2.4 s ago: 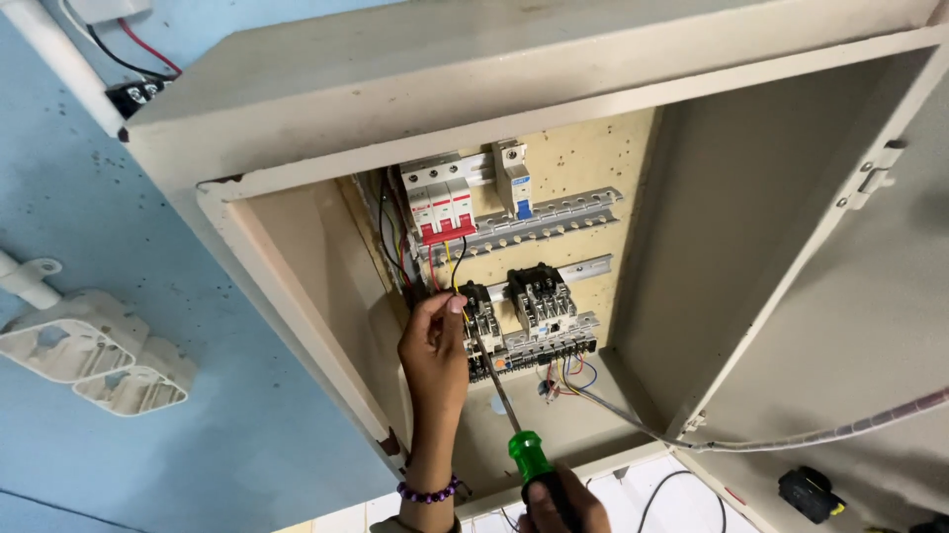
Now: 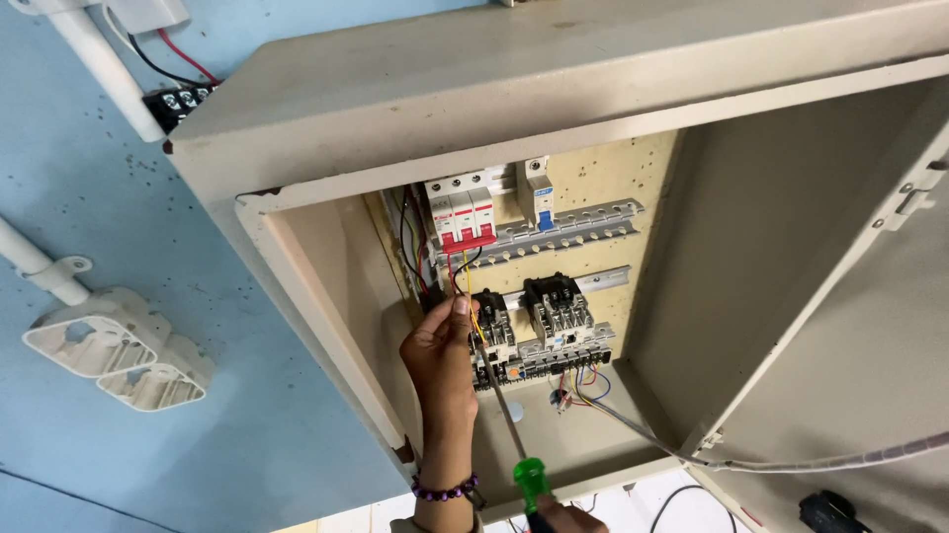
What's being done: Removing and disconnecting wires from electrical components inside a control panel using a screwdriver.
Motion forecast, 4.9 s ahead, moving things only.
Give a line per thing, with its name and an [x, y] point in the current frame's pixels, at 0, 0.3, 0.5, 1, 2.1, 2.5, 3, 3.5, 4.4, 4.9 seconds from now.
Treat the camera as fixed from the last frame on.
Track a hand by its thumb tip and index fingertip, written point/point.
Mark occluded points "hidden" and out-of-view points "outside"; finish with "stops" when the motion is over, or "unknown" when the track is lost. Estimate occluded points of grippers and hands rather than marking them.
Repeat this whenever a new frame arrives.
green and black screwdriver: [525, 459] [531, 445] [522, 440] [519, 434] [513, 438] [506, 444] [511, 428] [516, 442] [655, 452] [648, 406]
bunch of short red, yellow and black wires: [467, 299] [467, 297] [468, 295] [469, 294] [470, 295] [468, 298] [471, 293] [475, 290] [479, 296] [473, 280]
left hand: [464, 303]/[460, 293] [466, 302]/[461, 291] [465, 296]/[463, 288] [470, 298]/[465, 288] [469, 296]/[467, 287] [466, 296]/[467, 287] [471, 295]/[469, 284] [477, 291]/[476, 281] [458, 257]/[487, 266] [472, 278]/[500, 292]
right hand: [545, 487]/[550, 514] [558, 503]/[555, 485] [542, 500]/[544, 466] [527, 520]/[515, 507] [523, 478]/[516, 468] [503, 501]/[503, 482] [516, 487]/[502, 488] [528, 510]/[505, 503] [737, 440]/[727, 424] [728, 487]/[706, 445]

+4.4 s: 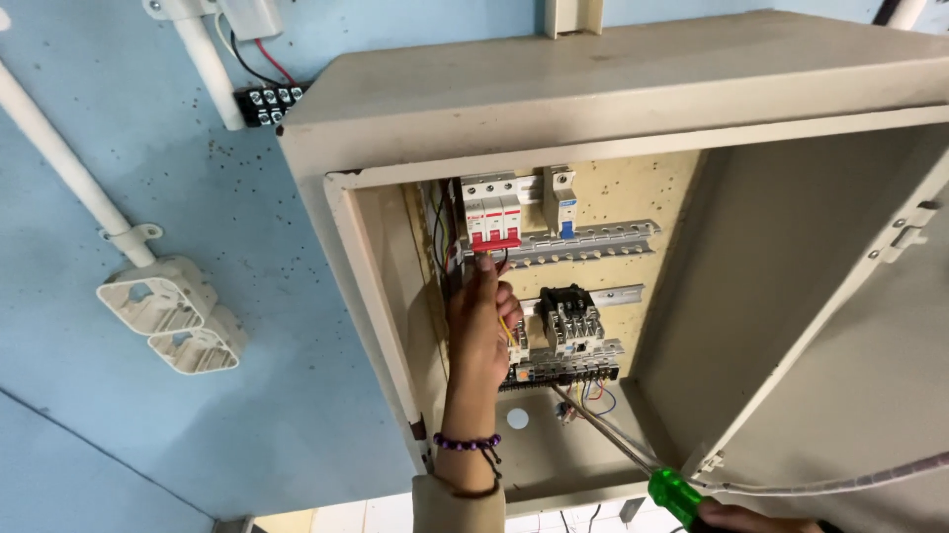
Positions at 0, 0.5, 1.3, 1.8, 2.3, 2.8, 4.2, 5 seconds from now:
green and black screwdriver: [657, 475] [653, 423] [581, 341] [539, 337] [538, 334] [550, 367] [524, 342] [524, 336]
left hand: [483, 257]/[509, 269] [493, 279]/[519, 295] [493, 282]/[515, 302] [494, 285]/[515, 304] [492, 284]/[513, 303] [489, 285]/[513, 302] [487, 289]/[510, 307] [482, 292]/[505, 309]
right hand: [741, 471]/[733, 455] [727, 510]/[708, 467] [591, 417]/[601, 407] [526, 396]/[547, 384] [558, 423]/[527, 393] [563, 420]/[568, 410] [548, 386]/[546, 402] [530, 418]/[530, 392]

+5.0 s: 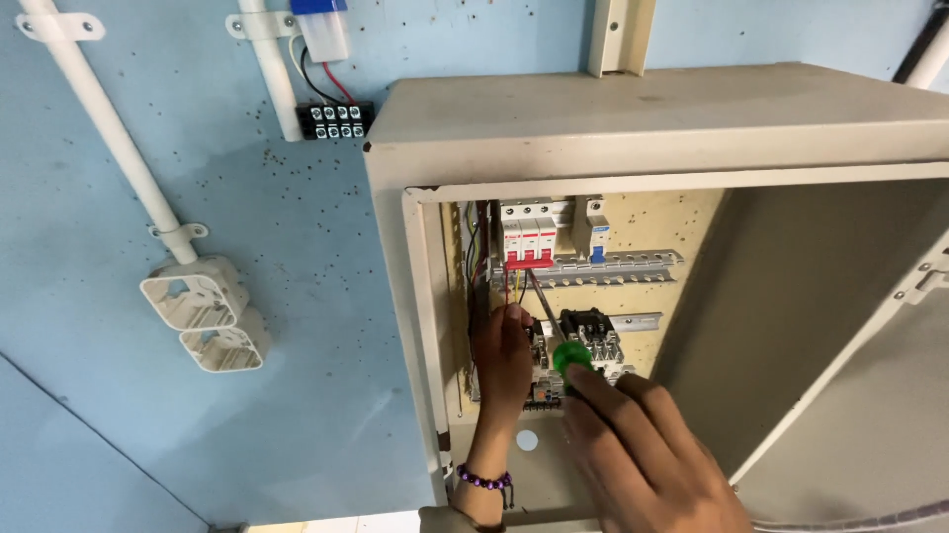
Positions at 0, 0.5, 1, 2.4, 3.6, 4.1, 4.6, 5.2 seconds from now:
green and black screwdriver: [568, 351] [576, 368] [585, 412] [517, 354] hidden hidden outside outside
bunch of short red, yellow and black wires: [515, 303] [516, 304] [514, 304] [517, 301] [533, 411] outside outside outside
left hand: [509, 309]/[529, 327] [511, 309]/[531, 329] [509, 310]/[528, 328] [510, 310]/[533, 327] [528, 432]/[547, 446] outside outside outside
right hand: [572, 430]/[573, 405] [585, 433]/[579, 425] [595, 458]/[604, 448] [508, 395]/[510, 400] unknown

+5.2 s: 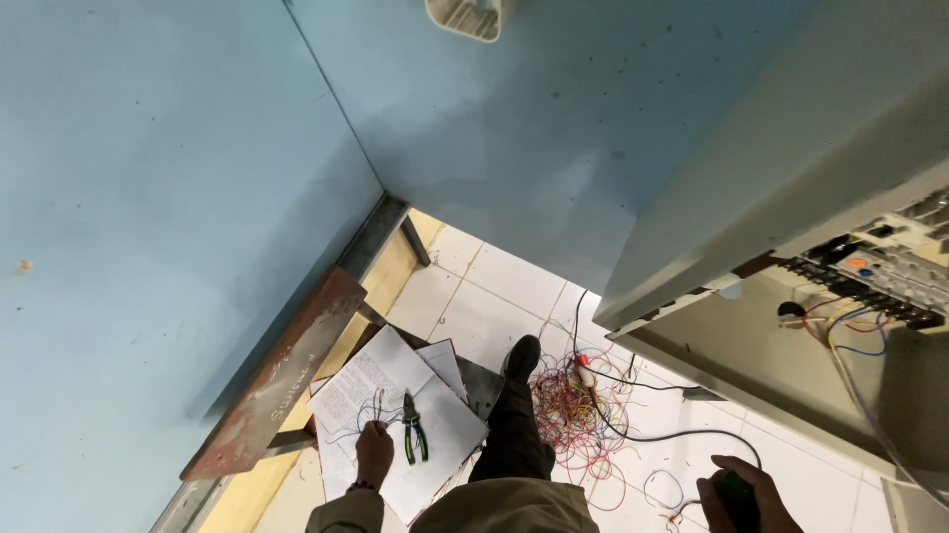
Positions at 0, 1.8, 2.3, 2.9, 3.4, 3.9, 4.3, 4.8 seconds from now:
green and black screwdriver: [733, 493] hidden hidden [843, 498] [888, 446] [883, 451] [889, 454] [848, 425]
left hand: [381, 416]/[388, 418] [771, 405]/[775, 398] [867, 280]/[834, 229] [925, 296]/[867, 236] [886, 292]/[830, 232] [892, 295]/[824, 246] [893, 294]/[809, 227] [882, 301]/[808, 241]

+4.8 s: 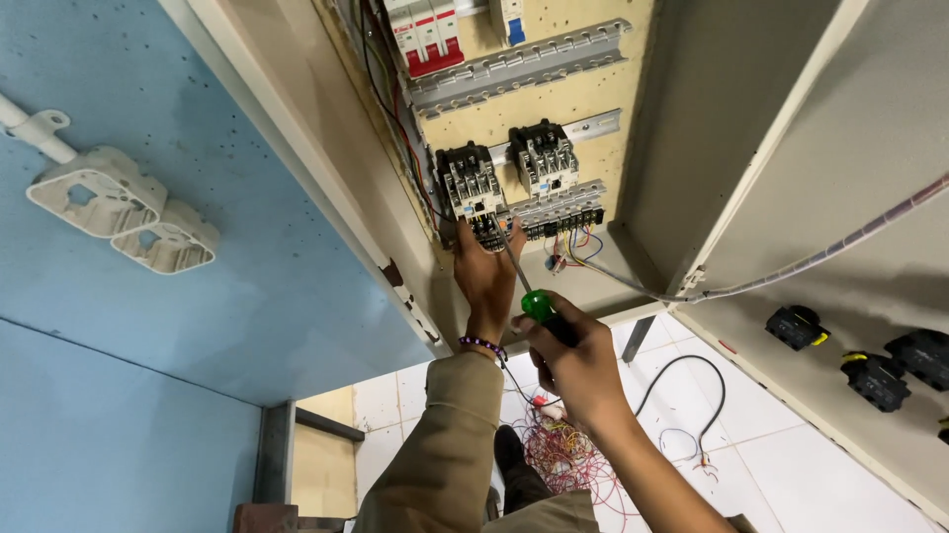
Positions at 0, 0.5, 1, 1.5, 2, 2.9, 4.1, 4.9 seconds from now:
green and black screwdriver: [534, 301] [523, 300] [529, 303] [519, 315] [512, 316] [532, 300] [527, 312] [527, 312]
left hand: [522, 227]/[479, 224] [521, 226]/[482, 226] [506, 239]/[487, 237] [525, 232]/[486, 232] [519, 240]/[482, 235] [523, 231]/[478, 223] stops
right hand: [524, 321]/[525, 301] [538, 353]/[529, 281] [526, 340]/[539, 283] [526, 350]/[529, 304] [511, 353]/[515, 302] [535, 322]/[536, 301] [525, 334]/[516, 318] [532, 330]/[518, 323]

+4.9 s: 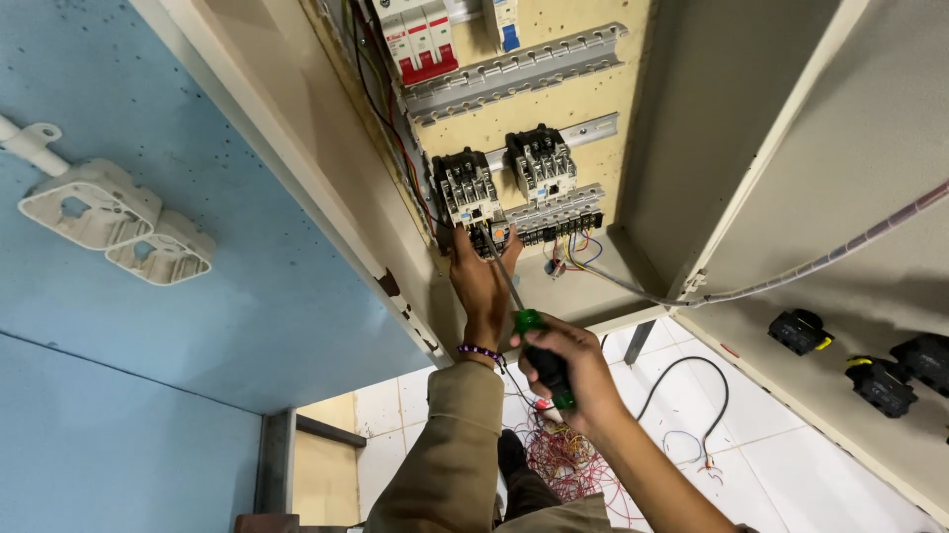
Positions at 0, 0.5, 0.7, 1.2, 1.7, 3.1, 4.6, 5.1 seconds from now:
right hand: [530, 335]/[516, 327] [500, 305]/[493, 330] [502, 316]/[498, 332] [506, 321]/[496, 315] [506, 350]/[518, 350] [525, 348]/[525, 345] [511, 321]/[500, 329] [512, 310]/[497, 332]

